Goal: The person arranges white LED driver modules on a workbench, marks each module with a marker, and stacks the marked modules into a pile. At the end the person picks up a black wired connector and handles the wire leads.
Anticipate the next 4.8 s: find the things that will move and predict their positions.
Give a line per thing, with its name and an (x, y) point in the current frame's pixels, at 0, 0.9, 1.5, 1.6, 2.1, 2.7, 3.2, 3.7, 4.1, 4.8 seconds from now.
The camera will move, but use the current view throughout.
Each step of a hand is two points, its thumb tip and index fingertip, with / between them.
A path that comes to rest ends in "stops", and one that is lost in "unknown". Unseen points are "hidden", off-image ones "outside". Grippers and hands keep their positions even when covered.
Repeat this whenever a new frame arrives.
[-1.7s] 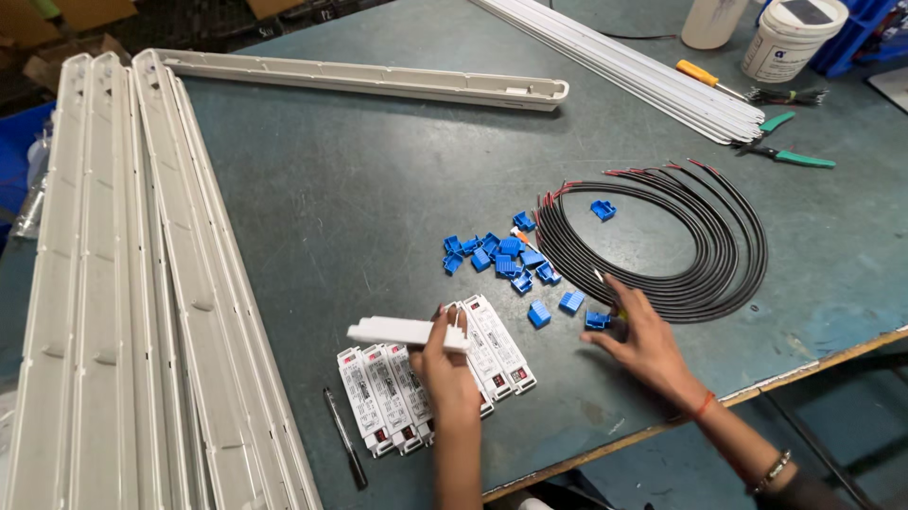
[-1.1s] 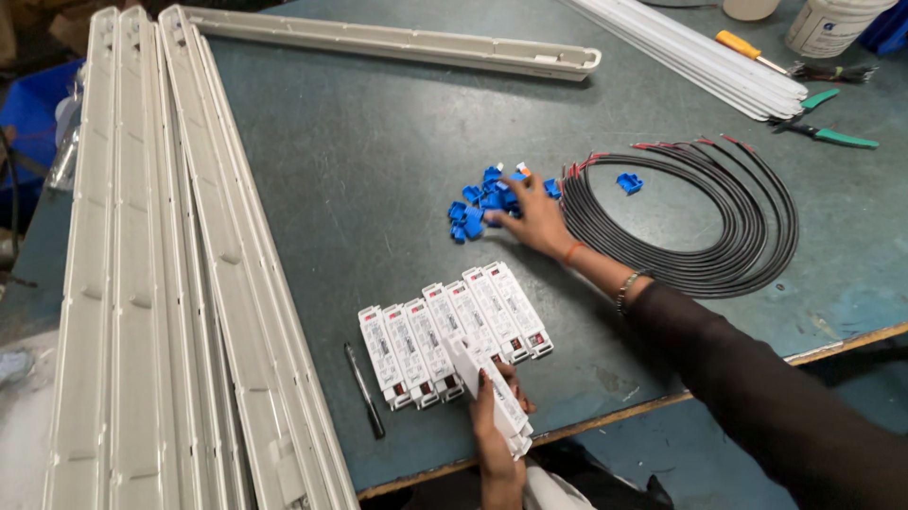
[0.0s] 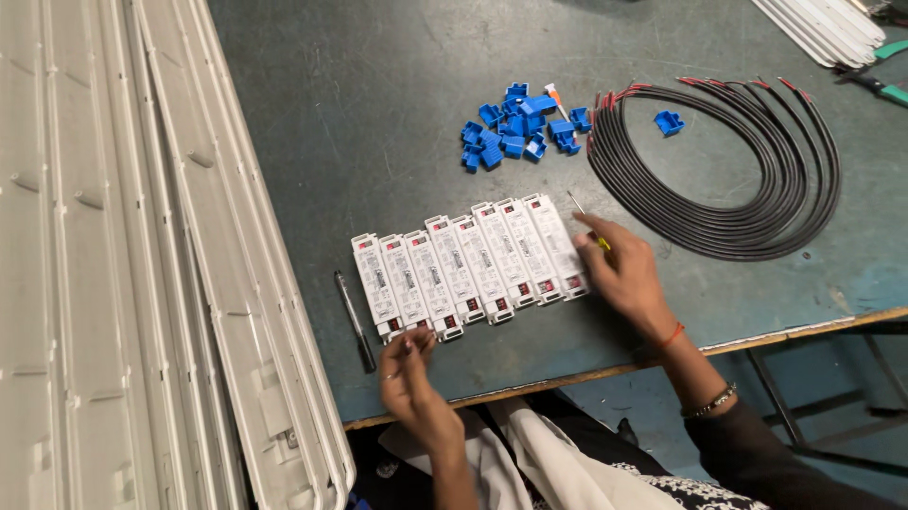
white LED driver module: (558, 245) (555, 245) (555, 229) (560, 223) (570, 225) (573, 299) (573, 288) (560, 270) (558, 248) (569, 239)
white LED driver module: (529, 251) (529, 251) (534, 237) (538, 233) (546, 232) (593, 269) (585, 254) (587, 254) (578, 231) (594, 227)
small yellow-handled screwdriver: (593, 227) (611, 215) stops
left hand: (407, 346)/(413, 333) (377, 327)/(358, 316) (425, 300)/(387, 280) (415, 301)/(374, 282) (407, 312)/(376, 292) (571, 263)/(572, 251) (570, 254)/(571, 246) (569, 249)/(569, 242) (528, 279)/(491, 239) (428, 311)/(418, 292)
right hand: (580, 239)/(580, 215) (567, 246)/(574, 219) (539, 260)/(562, 198) (544, 255)/(570, 197) (556, 245)/(586, 193) (613, 271)/(583, 265) (593, 280)/(596, 236) (584, 313)/(605, 237) (567, 279)/(592, 219) (485, 285)/(504, 223)

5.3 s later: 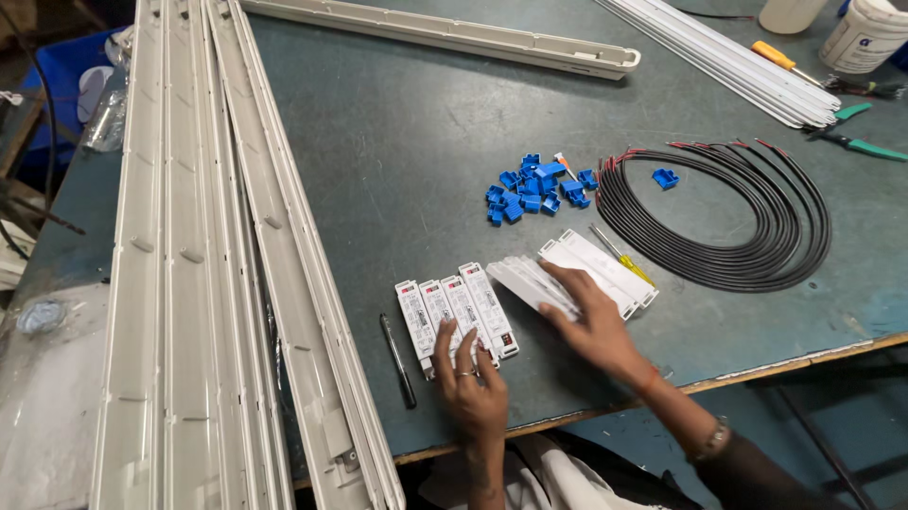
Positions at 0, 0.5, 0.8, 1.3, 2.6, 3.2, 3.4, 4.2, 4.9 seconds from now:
white LED driver module: (545, 288) (565, 339) (552, 329) (554, 316) stops
white LED driver module: (525, 290) (573, 312) (567, 313) (571, 301) (586, 308) stops
white LED driver module: (488, 310) (488, 310) (488, 310) (488, 310) (491, 309) (490, 357) (489, 358) (496, 361) (492, 342)
white LED driver module: (467, 316) (467, 316) (467, 316) (467, 316) (473, 313) (508, 344) (515, 342) (530, 318) (517, 311)
left hand: (480, 347)/(474, 330) (560, 329)/(544, 315) (544, 320)/(524, 305) (561, 329)/(525, 297) (443, 337)/(415, 318) (486, 333)/(470, 318) (480, 337)/(469, 321) (497, 344)/(463, 327) (507, 330)/(460, 302)
right hand: (546, 311)/(546, 268) (601, 305)/(574, 301) (586, 320)/(581, 300) (597, 324)/(590, 304) (489, 325)/(485, 280) (515, 355)/(505, 319) (525, 341)/(510, 314) (525, 343)/(530, 298) (522, 337)/(525, 296)

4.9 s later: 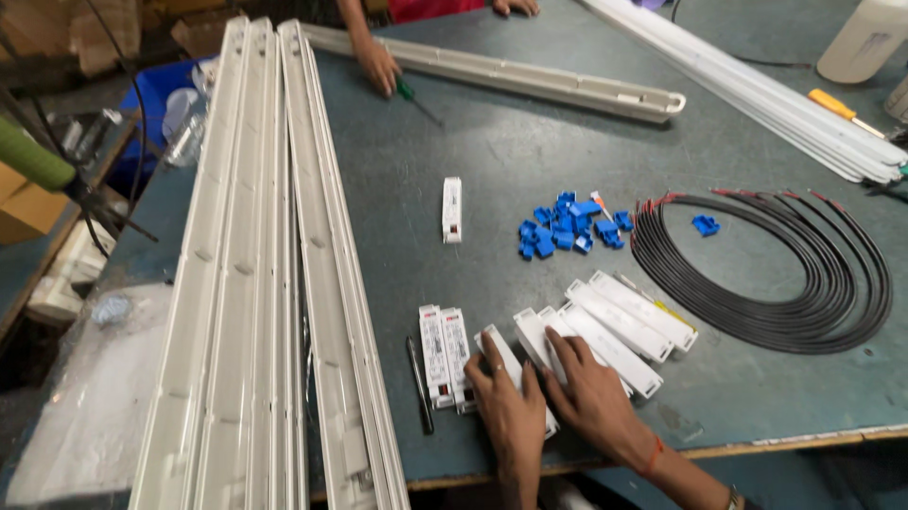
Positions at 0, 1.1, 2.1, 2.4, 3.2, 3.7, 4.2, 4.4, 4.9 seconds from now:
white LED driver module: (643, 310) (643, 310) (643, 310) (643, 310) (643, 310) (621, 303) stops
white LED driver module: (575, 343) (575, 343) (575, 343) (575, 343) (575, 343) (579, 363) stops
white LED driver module: (514, 375) (523, 385) (523, 385) (523, 385) (523, 385) (533, 384) (521, 379) stops
white LED driver module: (541, 347) (555, 373) (555, 373) (555, 373) (555, 373) (555, 373) (545, 374) stops
white LED driver module: (457, 357) (455, 335) (460, 423) (465, 407) (461, 380) (478, 385) (483, 391) (485, 394) (490, 400)
white LED driver module: (434, 356) (431, 329) (485, 415) (489, 397) (489, 376) (503, 377) stops
white LED driver module: (451, 210) (451, 210) (451, 210) (451, 210) (451, 210) (451, 210) (454, 203) (458, 204) (520, 259)
left hand: (530, 366)/(484, 332) (470, 342)/(412, 318) (444, 371)/(450, 343) (441, 393)/(425, 371) (483, 371)/(446, 343) (522, 365)/(483, 336) (474, 218)/(435, 213) (454, 217)/(434, 210) (489, 292)/(482, 259)
right hand: (544, 375)/(550, 333) (549, 393)/(542, 378) (496, 366)/(447, 364) (492, 346)/(445, 361) (591, 278)/(575, 253) (620, 324)/(612, 298) (628, 344)/(609, 327) (633, 338)/(621, 320) (634, 337)/(626, 323)

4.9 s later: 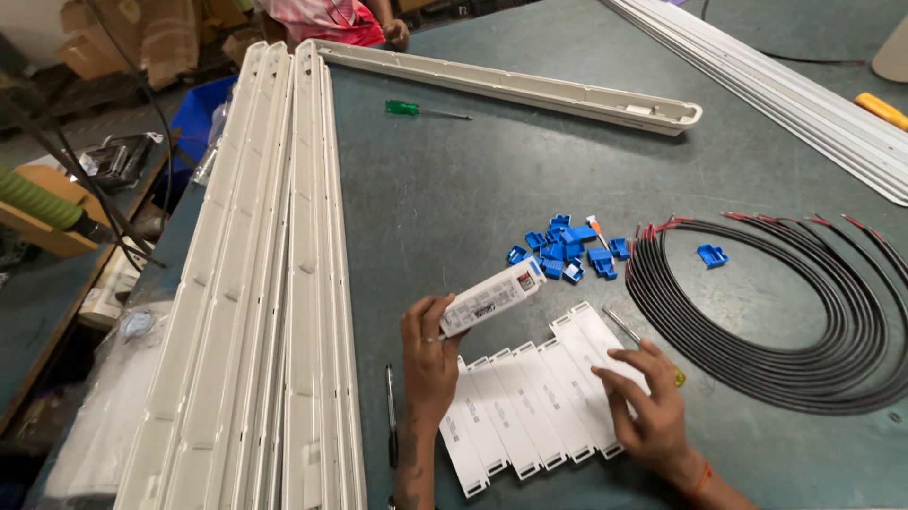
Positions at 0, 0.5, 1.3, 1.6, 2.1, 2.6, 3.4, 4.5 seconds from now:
white LED driver module: (587, 363) (587, 363) (587, 363) (587, 363) (587, 363) (566, 341) (559, 343) (576, 326)
white LED driver module: (606, 347) (606, 347) (606, 347) (606, 347) (606, 347) (570, 317) (571, 325) (582, 307)
white LED driver module: (555, 401) (555, 401) (555, 401) (555, 401) (555, 401) (552, 383) (541, 378) (540, 359)
white LED driver module: (580, 397) (580, 397) (580, 397) (580, 397) (580, 397) (566, 375) (546, 364) (559, 344)
white LED driver module: (504, 418) (504, 418) (504, 418) (504, 418) (504, 418) (508, 412) (498, 409) (507, 392)
white LED driver module: (529, 409) (529, 409) (529, 409) (529, 409) (529, 409) (531, 396) (526, 398) (525, 373)
white LED driver module: (491, 296) (461, 356) (424, 436) (425, 446) (419, 450) (426, 454) (424, 468) (448, 461)
black marker pen: (392, 417) (392, 417) (392, 417) (392, 417) (392, 417) (392, 417) (392, 417) (375, 405)
left hand: (461, 328)/(451, 297) (441, 391)/(421, 361) (412, 463)/(418, 439) (422, 465)/(428, 444) (430, 442)/(398, 418) (481, 454)/(423, 425) (442, 442)/(403, 424) (403, 429)/(384, 402)
right hand: (611, 383)/(600, 370) (591, 383)/(577, 374) (479, 403)/(464, 386) (508, 381)/(495, 363) (630, 355)/(624, 334) (581, 331)/(578, 305) (545, 433)/(531, 371) (495, 471)/(474, 441)

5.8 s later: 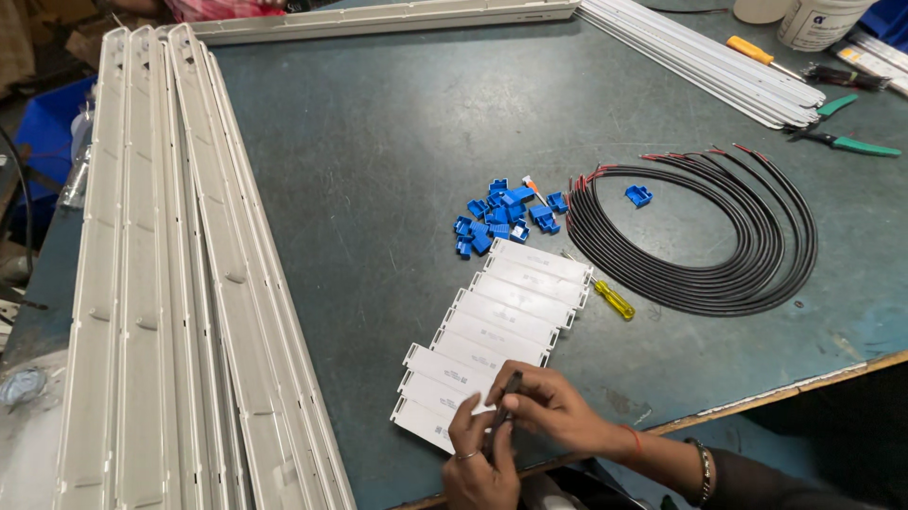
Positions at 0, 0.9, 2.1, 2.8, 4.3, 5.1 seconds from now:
black marker pen: (501, 411) (541, 233) (506, 390) (545, 333) (490, 416) (483, 422)
left hand: (503, 425)/(477, 404) (476, 446)/(474, 467) (509, 438)/(492, 416) (434, 468)/(423, 443) (442, 441)/(432, 401) (437, 435)/(430, 423)
right hand: (507, 401)/(495, 407) (536, 245)/(537, 242) (486, 366)/(479, 395) (521, 349)/(538, 339) (463, 427)/(465, 423) (456, 431)/(461, 428)

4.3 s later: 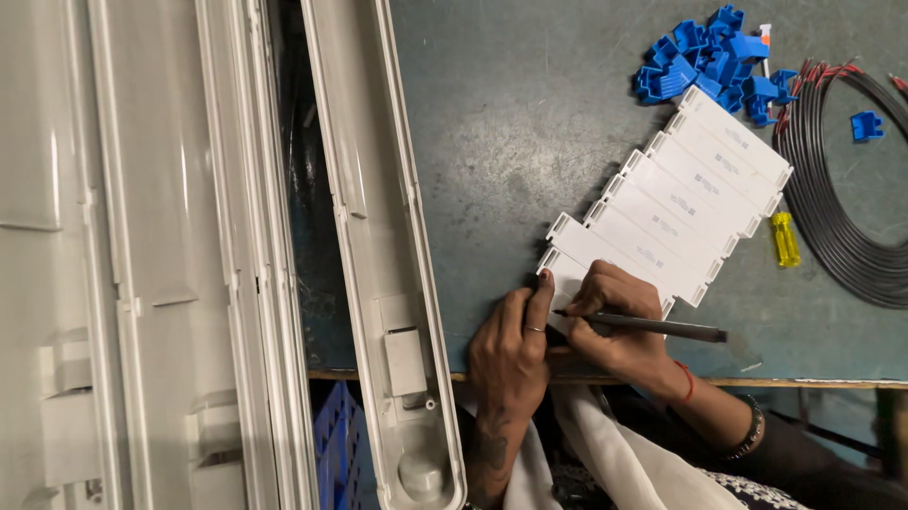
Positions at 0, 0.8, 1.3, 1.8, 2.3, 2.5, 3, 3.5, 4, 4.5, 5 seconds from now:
black marker pen: (641, 324) (634, 329) (633, 330) (636, 327) (640, 325) (639, 326) (639, 323) (642, 322) (644, 322) (641, 287) (641, 290)
left hand: (529, 317)/(544, 272) (531, 310)/(535, 296) (527, 313)/(533, 299) (527, 312)/(535, 298) (529, 310)/(535, 299) (528, 310)/(534, 297) (524, 313)/(535, 296) (523, 314)/(534, 295) (522, 328)/(533, 276) (584, 354)/(541, 272) (584, 358)/(542, 276)
right hand: (575, 316)/(584, 314) (566, 318)/(578, 317) (564, 319)/(578, 317) (568, 315)/(580, 315) (572, 313)/(583, 315) (572, 315)/(580, 313) (569, 312)/(582, 312) (574, 309)/(584, 308) (577, 314)/(588, 313) (573, 281)/(588, 282) (575, 284)/(588, 285)

